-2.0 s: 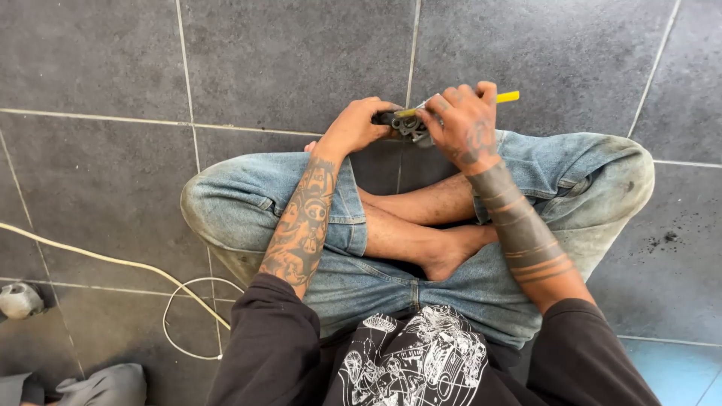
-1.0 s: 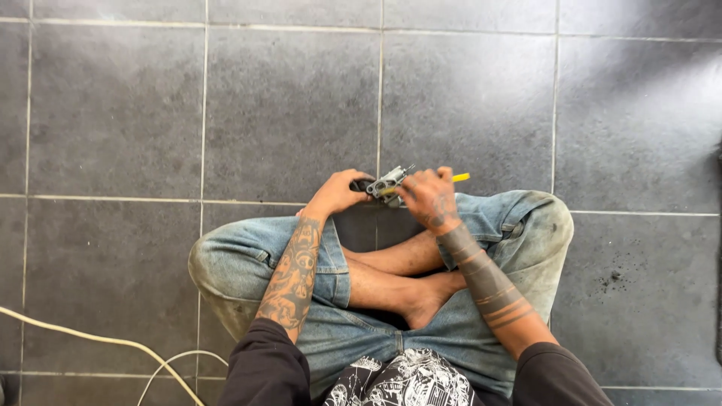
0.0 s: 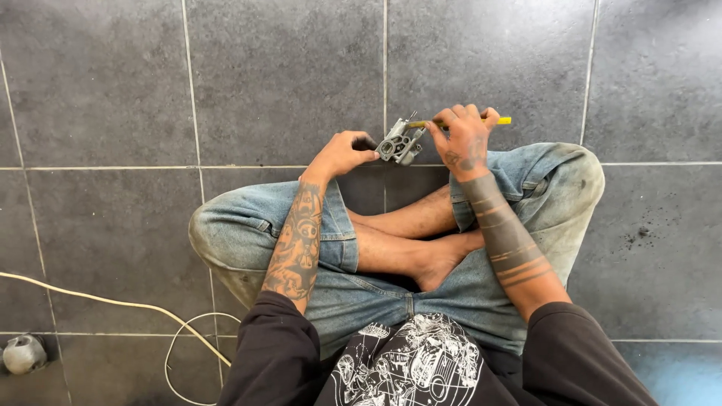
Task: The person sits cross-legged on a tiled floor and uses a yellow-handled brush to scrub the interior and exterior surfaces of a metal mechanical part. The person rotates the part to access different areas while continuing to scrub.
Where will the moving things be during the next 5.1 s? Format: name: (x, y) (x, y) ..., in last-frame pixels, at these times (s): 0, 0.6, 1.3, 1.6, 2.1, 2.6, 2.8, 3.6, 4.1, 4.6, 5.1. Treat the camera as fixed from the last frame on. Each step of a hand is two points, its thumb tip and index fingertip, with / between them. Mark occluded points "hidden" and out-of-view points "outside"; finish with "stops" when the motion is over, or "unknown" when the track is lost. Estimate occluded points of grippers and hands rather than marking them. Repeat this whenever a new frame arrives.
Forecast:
yellow-handled brush: (459, 123) (449, 132) (451, 133) (433, 141) (423, 144) (434, 152) (449, 145) (430, 140) (425, 153) (449, 143) (453, 135)
left hand: (380, 155)/(379, 150) (380, 156)/(379, 150) (382, 157)/(380, 149) (384, 156)/(381, 148) (367, 140)/(380, 142) (366, 134)/(380, 139) (374, 144)/(381, 140) (379, 157)/(381, 139) (375, 142)/(380, 138) (379, 153)/(379, 138) (377, 148)/(374, 133)
right hand: (428, 123)/(437, 125) (417, 138)/(426, 139) (419, 131)/(431, 130) (401, 138)/(411, 139) (391, 143)/(403, 144) (402, 153)/(415, 153) (417, 140)/(429, 143) (400, 137)/(410, 139) (393, 157)/(404, 159) (418, 141)/(428, 144) (423, 130)/(433, 134)

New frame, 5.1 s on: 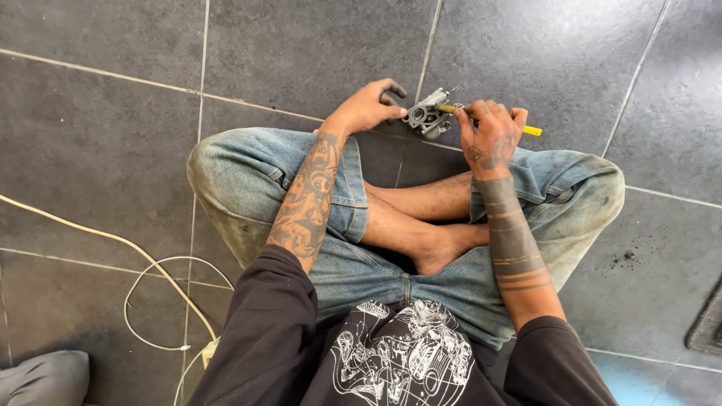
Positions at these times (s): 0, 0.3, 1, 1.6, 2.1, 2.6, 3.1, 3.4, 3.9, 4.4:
grey metal carburetor: (429, 115) (429, 114) (419, 111) (427, 116) (424, 113) (428, 110) (425, 117) (424, 114) (429, 108) (422, 99)
yellow-handled brush: (487, 120) (487, 123) (464, 92) (488, 131) (464, 85) (508, 131) (477, 83) (497, 119) (493, 81) (525, 99)
left hand: (407, 115)/(404, 99) (412, 87)/(409, 89) (399, 65)/(396, 85) (410, 102)/(417, 89) (405, 85)/(422, 83) (406, 87)/(424, 78) (401, 87)/(420, 75) (406, 90)/(424, 80) (403, 102)/(419, 81) (391, 152)/(397, 120)
right hand: (457, 107)/(467, 114) (455, 112)/(468, 122) (428, 83)/(445, 94) (455, 123)/(468, 126) (427, 88)/(441, 89) (471, 132)/(484, 135) (437, 88)/(452, 89) (460, 124)/(473, 124) (462, 75)/(471, 75) (516, 89)/(513, 96)

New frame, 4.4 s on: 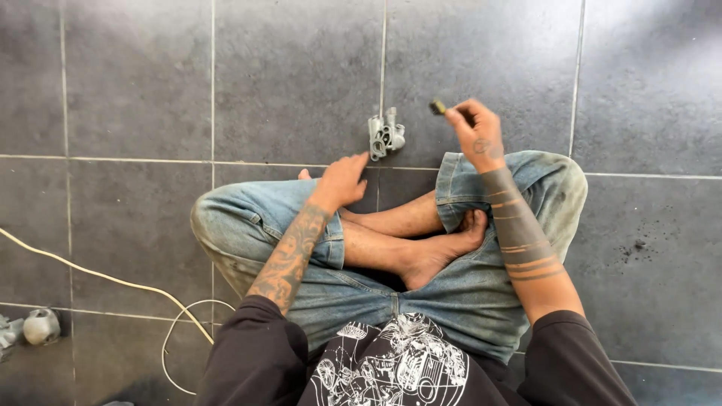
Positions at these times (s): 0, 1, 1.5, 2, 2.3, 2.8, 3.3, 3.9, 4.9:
grey metal carburetor: (385, 134) (384, 147) stops
yellow-handled brush: (460, 115) (435, 143) (402, 169) (409, 166) (410, 168) (415, 158) (405, 159) (404, 152) (408, 145)
left hand: (366, 182)/(368, 155) (378, 169)/(361, 130) (374, 169)/(366, 132) stops
right hand: (449, 109)/(450, 115) (434, 132)/(434, 118) (405, 179)/(399, 160) (413, 175)/(403, 157) (413, 174)/(402, 155) (414, 169)/(405, 152) (406, 166)/(397, 151) (405, 159)/(396, 144) (408, 153)/(401, 137)

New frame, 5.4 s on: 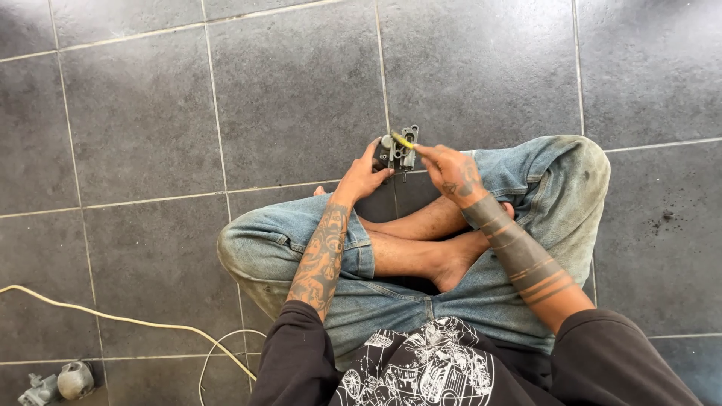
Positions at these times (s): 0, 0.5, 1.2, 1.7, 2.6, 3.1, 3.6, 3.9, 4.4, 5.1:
yellow-handled brush: (422, 151) (431, 156) (434, 157) (432, 155) (417, 160) (461, 126) (441, 144) (439, 145) (432, 149) (454, 143)
left hand: (394, 172)/(382, 139) (392, 172)/(380, 139) (391, 171)/(379, 139) (390, 171)/(379, 140) (370, 152)/(368, 140) (365, 149)/(365, 145) (366, 158)/(367, 158) (372, 164)/(369, 166) (374, 166)/(371, 168) (376, 168)/(371, 171)
right hand: (425, 159)/(414, 147) (436, 164)/(425, 152) (437, 165)/(427, 152) (433, 161)/(424, 148) (418, 164)/(414, 153) (457, 129)/(453, 125) (433, 148)/(433, 145) (430, 149)/(430, 147) (424, 156)/(424, 152) (444, 145)/(444, 143)

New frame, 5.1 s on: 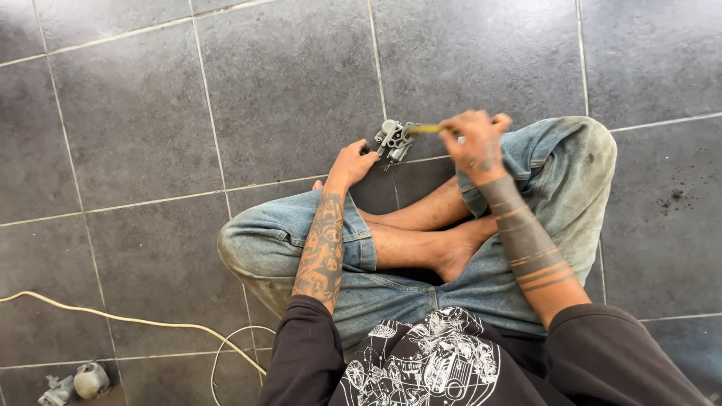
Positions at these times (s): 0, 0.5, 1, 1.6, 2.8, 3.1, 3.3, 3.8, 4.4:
grey metal carburetor: (393, 142) (394, 143) (395, 143) (399, 133) (398, 138) (402, 131) (404, 132) (400, 142) (400, 142)
yellow-handled brush: (453, 127) (445, 137) (448, 133) (476, 95) (454, 131) stops
left hand: (375, 157)/(370, 161) (376, 158)/(371, 163) (377, 159)/(371, 163) (416, 168)/(413, 132) (394, 149)/(361, 111) (399, 147)/(371, 110) (399, 146)/(374, 112) (390, 155)/(373, 124) (391, 160)/(385, 133)
right hand: (443, 131)/(443, 129) (436, 140)/(437, 137) (438, 134)/(438, 131) (482, 100)/(479, 95) (448, 132)/(448, 131) stops

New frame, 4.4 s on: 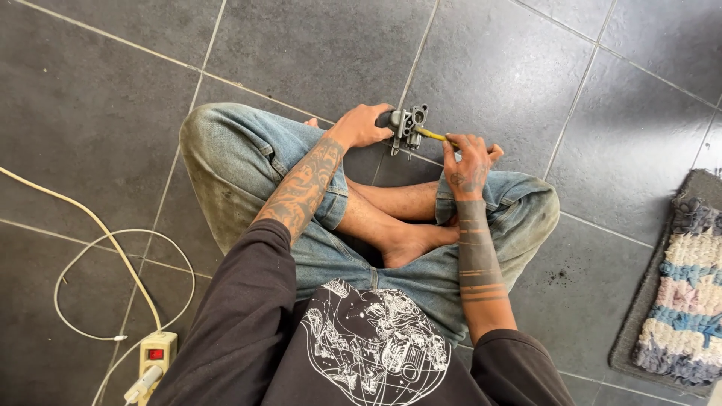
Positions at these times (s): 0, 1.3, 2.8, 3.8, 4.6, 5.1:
left hand: (391, 137)/(394, 112) (392, 135)/(386, 133) (391, 147)/(406, 104) (390, 134)/(391, 118) (391, 131)/(389, 123) (393, 138)/(389, 132)

